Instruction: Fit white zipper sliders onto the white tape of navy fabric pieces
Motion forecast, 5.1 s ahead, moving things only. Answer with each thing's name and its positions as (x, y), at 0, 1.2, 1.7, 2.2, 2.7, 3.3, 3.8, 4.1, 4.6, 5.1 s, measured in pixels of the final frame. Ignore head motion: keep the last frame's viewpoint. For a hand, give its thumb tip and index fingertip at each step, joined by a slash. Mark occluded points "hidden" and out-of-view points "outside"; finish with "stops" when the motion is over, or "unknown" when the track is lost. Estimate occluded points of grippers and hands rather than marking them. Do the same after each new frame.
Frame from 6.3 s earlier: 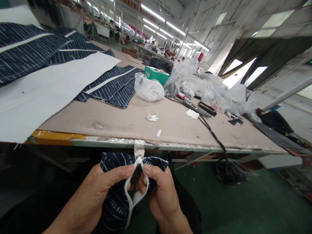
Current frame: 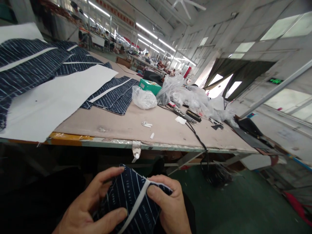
navy patterned fabric piece with white zipper tape: (133, 205) (121, 187) (125, 177) (126, 174) (127, 174) (128, 173) (129, 174) (129, 174) (129, 175) (131, 171)
right hand: (146, 190)/(146, 185) (147, 167)/(142, 180) (143, 163)/(143, 177) (142, 161)/(142, 174) (141, 159)/(141, 172) (141, 158)/(141, 168) (141, 159)/(137, 167) (141, 160)/(137, 167) (141, 159)/(137, 167) (140, 162)/(138, 162)

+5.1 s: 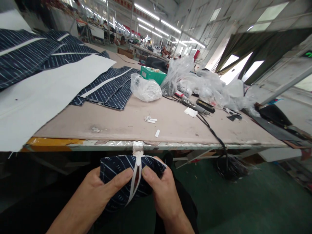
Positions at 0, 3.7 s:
right hand: (142, 169)/(140, 167) outside/(6, 205)

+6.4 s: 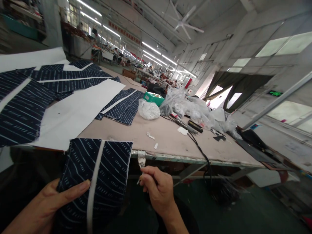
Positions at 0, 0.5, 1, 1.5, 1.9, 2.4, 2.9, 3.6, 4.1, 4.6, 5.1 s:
navy patterned fabric piece with white zipper tape: hidden hidden (138, 204) (136, 202) (130, 196) (127, 194) (129, 195) (130, 193) (136, 188) (137, 183) (135, 188)
white zipper slider: (141, 174) (141, 166) stops
right hand: (143, 173)/(138, 173) (142, 165)/(140, 161) (148, 187)/(144, 185) (148, 194)/(144, 193) (142, 191)/(142, 193) (149, 177)/(146, 182) (148, 175)/(145, 179) (145, 173)/(144, 175) (144, 170)/(145, 171) (144, 180)/(142, 181) (145, 176)/(143, 174)

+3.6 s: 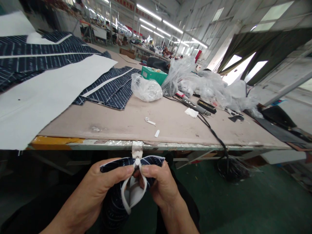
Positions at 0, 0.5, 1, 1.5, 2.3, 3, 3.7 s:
navy patterned fabric piece with white zipper tape: (119, 200) (127, 193) (131, 183) (127, 191) (126, 194) stops
left hand: (138, 164)/(140, 165) (143, 162)/(138, 164) (133, 178)/(131, 178) (140, 164)/(137, 168) (137, 167)/(136, 170) (140, 162)/(137, 163) (138, 166)/(136, 168)
right hand: (141, 170)/(139, 172) (138, 168)/(141, 167) (140, 181)/(139, 178) (140, 175)/(139, 170) (141, 179)/(139, 170) (139, 173)/(138, 166) (139, 177)/(139, 171)

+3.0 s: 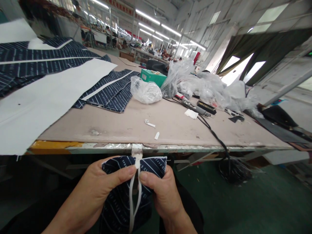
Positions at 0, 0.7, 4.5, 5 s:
white zipper slider: (150, 124) (150, 124) (142, 149) (133, 172)
right hand: (139, 176)/(138, 170) (140, 180)/(139, 175) (148, 149)/(145, 150) (128, 168)/(132, 168)

